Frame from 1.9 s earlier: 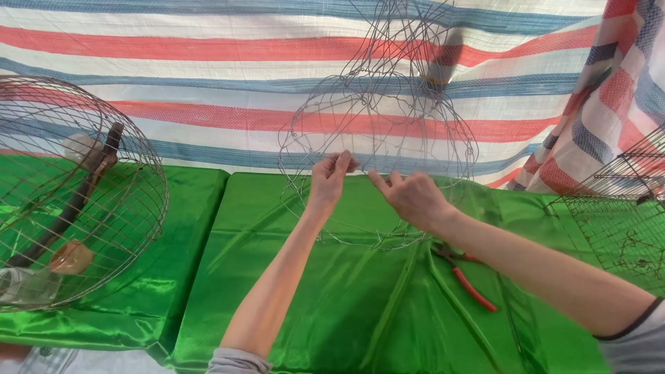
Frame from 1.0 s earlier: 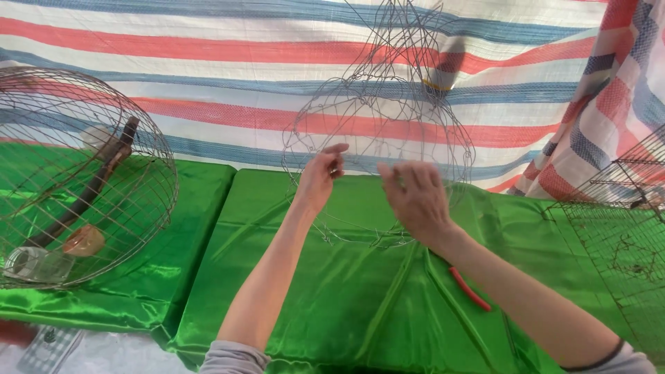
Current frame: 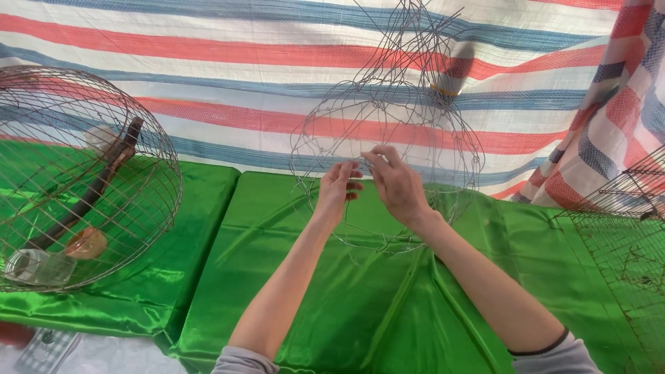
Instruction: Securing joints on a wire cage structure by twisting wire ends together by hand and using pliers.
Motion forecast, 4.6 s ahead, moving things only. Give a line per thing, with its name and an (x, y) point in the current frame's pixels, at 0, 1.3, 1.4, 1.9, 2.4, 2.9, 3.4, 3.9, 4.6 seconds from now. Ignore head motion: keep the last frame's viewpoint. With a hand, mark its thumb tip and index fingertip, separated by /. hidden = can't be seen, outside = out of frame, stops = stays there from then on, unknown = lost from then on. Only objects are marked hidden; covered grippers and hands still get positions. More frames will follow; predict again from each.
left hand: (349, 162)/(357, 166) (335, 152)/(344, 155) (335, 148)/(355, 160) (340, 152)/(357, 150) (343, 152)/(354, 163) (342, 160)/(349, 176) (350, 159)/(357, 186) (347, 188)/(355, 189) (320, 229)/(317, 216)
right hand: (372, 169)/(362, 157) (345, 157)/(350, 170) (345, 157)/(353, 166) (351, 149)/(352, 155) (375, 149)/(370, 160) (350, 167)/(351, 172) (357, 165)/(356, 169) (365, 151)/(361, 152) (356, 154)/(352, 157)

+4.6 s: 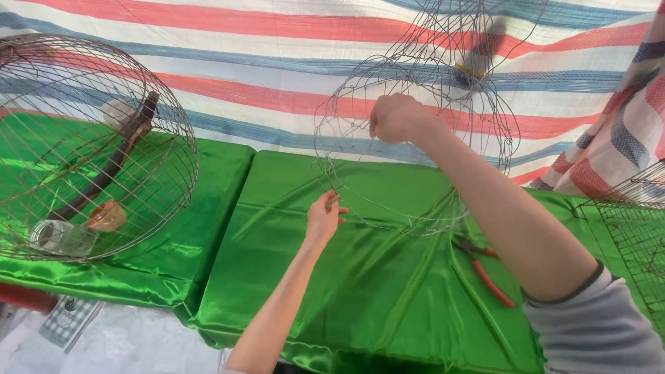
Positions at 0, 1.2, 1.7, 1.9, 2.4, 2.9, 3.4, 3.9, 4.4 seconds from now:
unfinished silver wire cage frame: (417, 123) (422, 125) (423, 127) (423, 127) (424, 127) (425, 127) (431, 128) (427, 128) (425, 130)
left hand: (336, 205)/(333, 193) (333, 191)/(336, 191) (336, 200)/(334, 191) (344, 199)/(345, 192) (369, 225)/(375, 227) (376, 192)/(393, 195) (392, 188)/(388, 188) (375, 127)/(395, 144) (366, 135)/(387, 137)
right hand: (377, 128)/(372, 132) (392, 140)/(388, 149) (392, 140)/(390, 148) (393, 139)/(392, 147) (390, 141)/(389, 144) (393, 130)/(381, 127) (403, 125)/(393, 126) (395, 127)/(385, 127) (403, 123)/(395, 126)

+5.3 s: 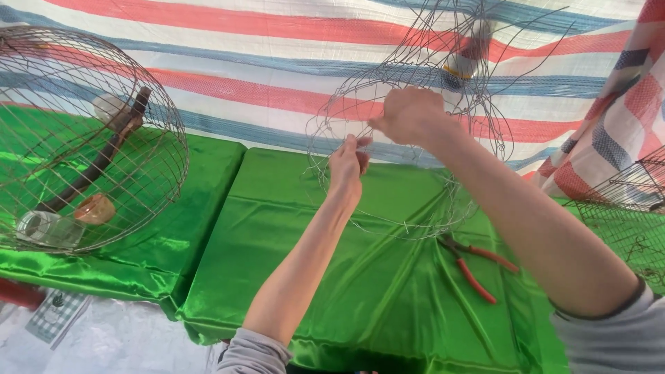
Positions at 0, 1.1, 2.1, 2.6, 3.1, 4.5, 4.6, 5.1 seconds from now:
left hand: (349, 136)/(369, 141) (346, 136)/(358, 140) (344, 134)/(358, 137) (342, 134)/(354, 135) (340, 131)/(354, 132) (383, 152)/(386, 144) stops
right hand: (372, 124)/(394, 129) (419, 133)/(387, 139) (402, 132)/(407, 139) (417, 135)/(425, 143) (393, 114)/(394, 129) (437, 110)/(422, 96) (470, 129)/(456, 132) (419, 152)/(418, 155)

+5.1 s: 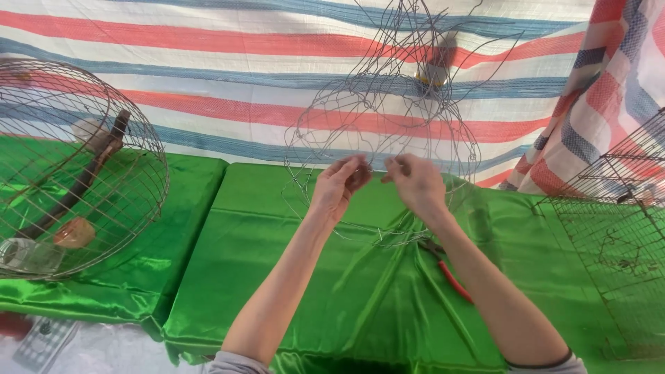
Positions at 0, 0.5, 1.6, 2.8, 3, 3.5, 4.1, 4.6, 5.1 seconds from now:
left hand: (356, 160)/(358, 156) (353, 162)/(367, 169) (349, 151)/(356, 152) (350, 124)/(345, 122) (356, 122)/(352, 125) (360, 140)/(351, 130) (377, 175)/(390, 179) (374, 175)/(391, 182) (374, 175)/(386, 185)
right hand: (385, 162)/(386, 164) (395, 170)/(392, 167) (396, 178)/(396, 167) (398, 183)/(397, 164) (398, 183)/(393, 171) (397, 186)/(392, 181) (402, 177)/(393, 181) (402, 185)/(396, 180) (399, 174)/(394, 175)

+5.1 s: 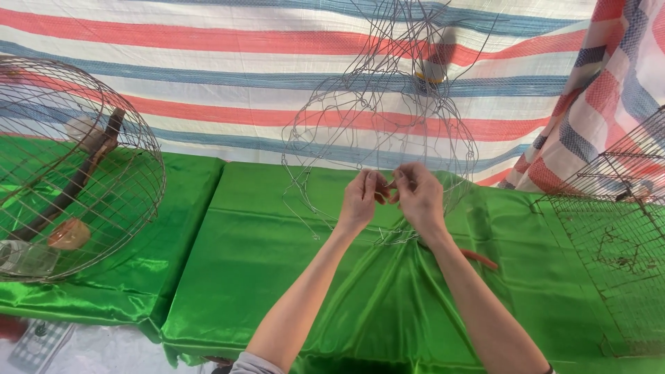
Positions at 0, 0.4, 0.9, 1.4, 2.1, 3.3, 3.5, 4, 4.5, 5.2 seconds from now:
left hand: (373, 174)/(385, 184) (372, 175)/(384, 185) (333, 170)/(334, 179) (355, 152)/(355, 148) (360, 127)/(364, 123) (320, 133)/(327, 130) (332, 127)/(337, 135) (329, 170)/(320, 184) (329, 236)/(309, 244) (342, 243)/(333, 243)
right hand: (399, 173)/(393, 174) (399, 185)/(394, 174) (393, 199)/(389, 187) (394, 201)/(390, 188) (364, 174)/(370, 163) (359, 169)/(361, 169) (359, 171)/(361, 170) (362, 176)/(356, 162) (367, 177)/(359, 165) (367, 177)/(361, 164)

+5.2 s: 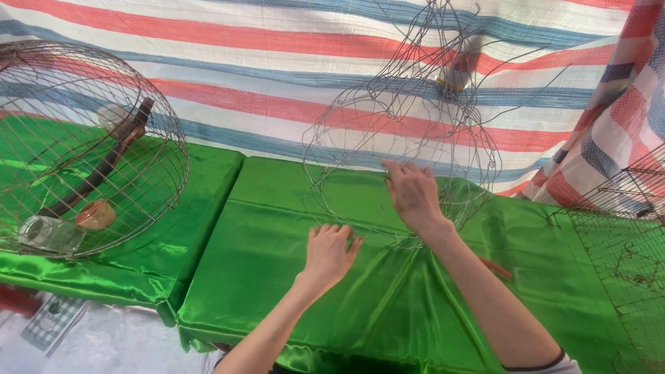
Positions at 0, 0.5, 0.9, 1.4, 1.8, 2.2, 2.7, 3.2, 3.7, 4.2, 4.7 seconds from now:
left hand: (361, 242)/(351, 241) (388, 185)/(387, 170) (386, 187)/(385, 174) (383, 189)/(388, 180) (381, 185)/(388, 181) (379, 190)/(386, 185) (373, 194)/(386, 175) (386, 175)/(396, 180) (384, 172)/(393, 177) (386, 168)/(388, 170) (380, 161)/(386, 175)
right hand: (389, 178)/(384, 164) (388, 181)/(380, 170) (388, 182)/(381, 168) (389, 180)/(382, 173) (387, 180)/(382, 176) (389, 180)/(385, 182) (389, 181)/(384, 179) (392, 191)/(389, 148) (422, 201)/(413, 189) (391, 194)/(386, 181) (395, 177)/(390, 170)

